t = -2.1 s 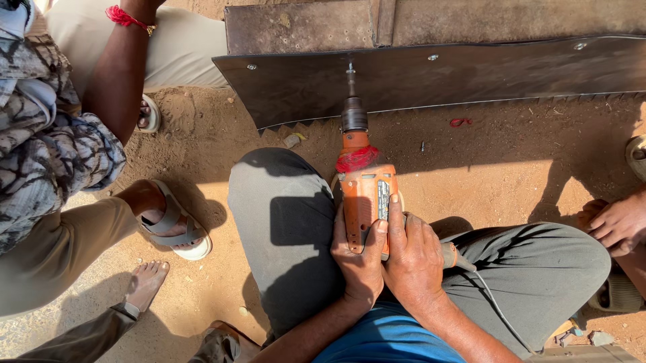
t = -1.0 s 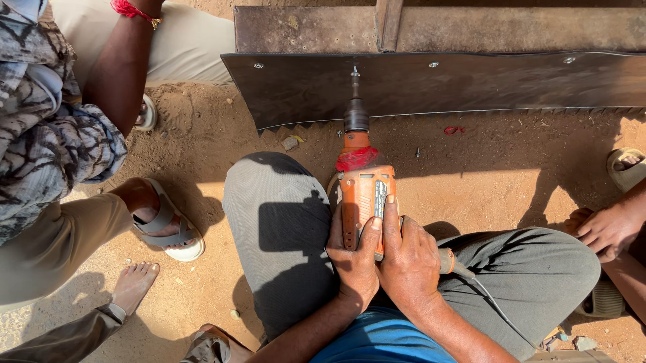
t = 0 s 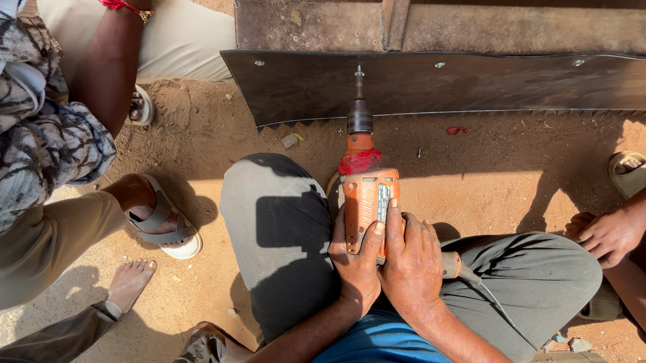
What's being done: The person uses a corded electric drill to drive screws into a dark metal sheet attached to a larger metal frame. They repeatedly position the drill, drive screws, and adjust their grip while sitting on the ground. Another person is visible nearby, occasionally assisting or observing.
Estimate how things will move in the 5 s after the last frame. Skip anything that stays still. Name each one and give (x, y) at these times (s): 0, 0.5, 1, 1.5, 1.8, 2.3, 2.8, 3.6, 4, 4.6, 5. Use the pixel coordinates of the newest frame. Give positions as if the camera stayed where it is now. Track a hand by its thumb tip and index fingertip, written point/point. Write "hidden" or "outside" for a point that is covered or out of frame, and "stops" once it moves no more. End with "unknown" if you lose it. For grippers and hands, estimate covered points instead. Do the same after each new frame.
orange corded electric drill: (368, 189) (369, 188) (370, 189) (371, 190) (372, 188) (371, 189) (375, 190) (375, 181) (471, 238) outside outside
silver screw: hidden hidden hidden hidden hidden hidden hidden hidden hidden (568, 207) (570, 180)
left hand: (378, 227)/(366, 205) (379, 225)/(364, 202) (381, 228)/(364, 203) (382, 228)/(368, 205) (382, 226)/(371, 206) (380, 226)/(369, 207) (382, 228)/(366, 201) (387, 219)/(375, 199) (420, 264)/(425, 243) (565, 167)/(552, 167) (560, 149)/(552, 152)
right hand: (380, 242)/(397, 203) (381, 244)/(399, 202) (381, 245)/(400, 203) (381, 245)/(400, 204) (383, 245)/(402, 203) (385, 246)/(401, 204) (388, 244)/(402, 203) (405, 236)/(397, 191) (454, 304)/(482, 242) outside outside

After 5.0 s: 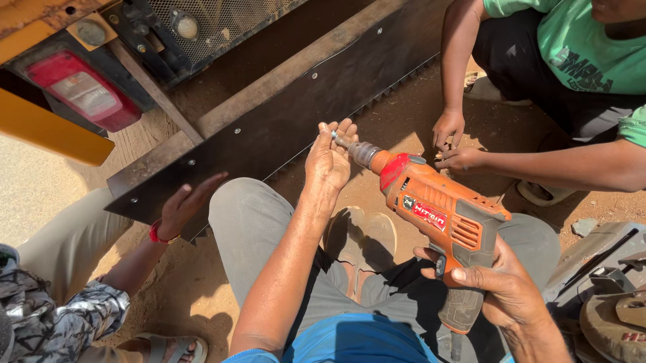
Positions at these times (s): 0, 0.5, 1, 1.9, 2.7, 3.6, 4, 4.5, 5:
orange corded electric drill: (436, 205) (380, 178) (341, 163) (339, 168) (338, 167) (325, 162) (337, 159) stops
silver screw: (333, 134) (299, 114) (275, 105) (282, 99) (281, 98) (266, 93) stops
left hand: (321, 125)/(335, 124) (294, 111)/(308, 115) (275, 109)/(288, 103) (287, 107)/(298, 100) (284, 106)/(297, 100) (321, 139)/(326, 145) (333, 132)/(329, 137) (336, 131)/(331, 136) (332, 131)/(324, 134)
right hand: (455, 269)/(446, 217) (389, 237)/(401, 196) (369, 197)/(362, 156) (357, 203)/(356, 160) (355, 204)/(355, 159) (361, 194)/(343, 157) (358, 191)/(358, 152) (355, 188)/(359, 150) (368, 194)/(358, 151)

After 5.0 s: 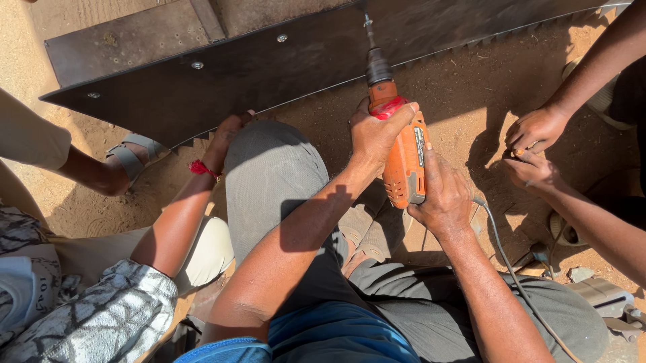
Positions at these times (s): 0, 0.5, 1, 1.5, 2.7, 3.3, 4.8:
orange corded electric drill: (400, 141) (402, 139) (404, 139) (409, 137) (413, 136) (416, 137) (421, 127)
left hand: (414, 108)/(397, 104) (416, 104)/(399, 101) (417, 105)/(401, 102) (422, 102)/(406, 97) (427, 100)/(406, 99) (428, 101)/(411, 100) (423, 93)/(418, 90)
right hand: (410, 195)/(431, 147) (408, 185)/(436, 141) (416, 189)/(434, 141) (415, 183)/(440, 140) (417, 182)/(444, 138) (415, 182)/(445, 139) (455, 169)/(451, 125)

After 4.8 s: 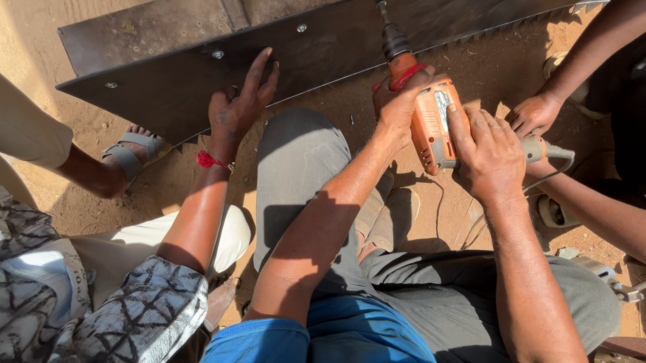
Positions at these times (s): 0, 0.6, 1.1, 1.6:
orange corded electric drill: (426, 109) (543, 126) (553, 159) (533, 164)
left hand: (428, 74)/(421, 71) (492, 89)/(483, 76) (515, 54)/(496, 72) (405, 53)/(404, 53)
right hand: (460, 152)/(458, 106) (507, 190)/(533, 136) (547, 181)/(534, 162) (538, 168)/(510, 164)

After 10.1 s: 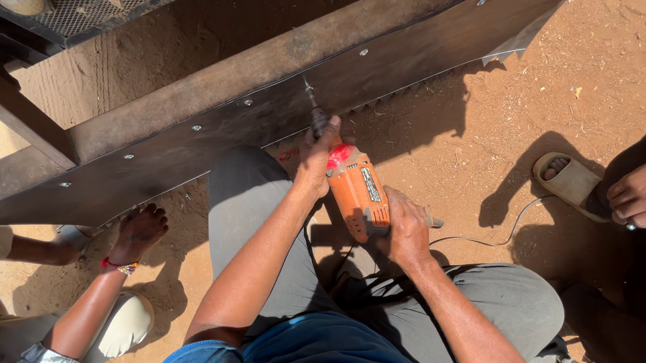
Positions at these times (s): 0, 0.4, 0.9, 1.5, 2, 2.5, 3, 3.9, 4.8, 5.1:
orange corded electric drill: (354, 187) (362, 186) (359, 190) (359, 188) (365, 190) (366, 187) (367, 186) (374, 188) (367, 183) (366, 183)
left hand: (337, 120)/(336, 127) (348, 119)/(348, 136) (343, 135)/(353, 144) (345, 136)/(354, 144) (358, 143)/(365, 153) (351, 142)/(357, 142) (336, 149)/(359, 138) (361, 142)/(370, 142) (121, 165)/(80, 174) (152, 179)/(95, 177)
right hand: (380, 234)/(387, 187) (383, 235)/(397, 182) (379, 229)/(392, 182) (376, 233)/(395, 181) (379, 222)/(399, 184) (387, 224)/(400, 180) (391, 229)/(402, 181) (394, 230)/(404, 184) (381, 234)/(393, 187) (376, 233)/(390, 189)

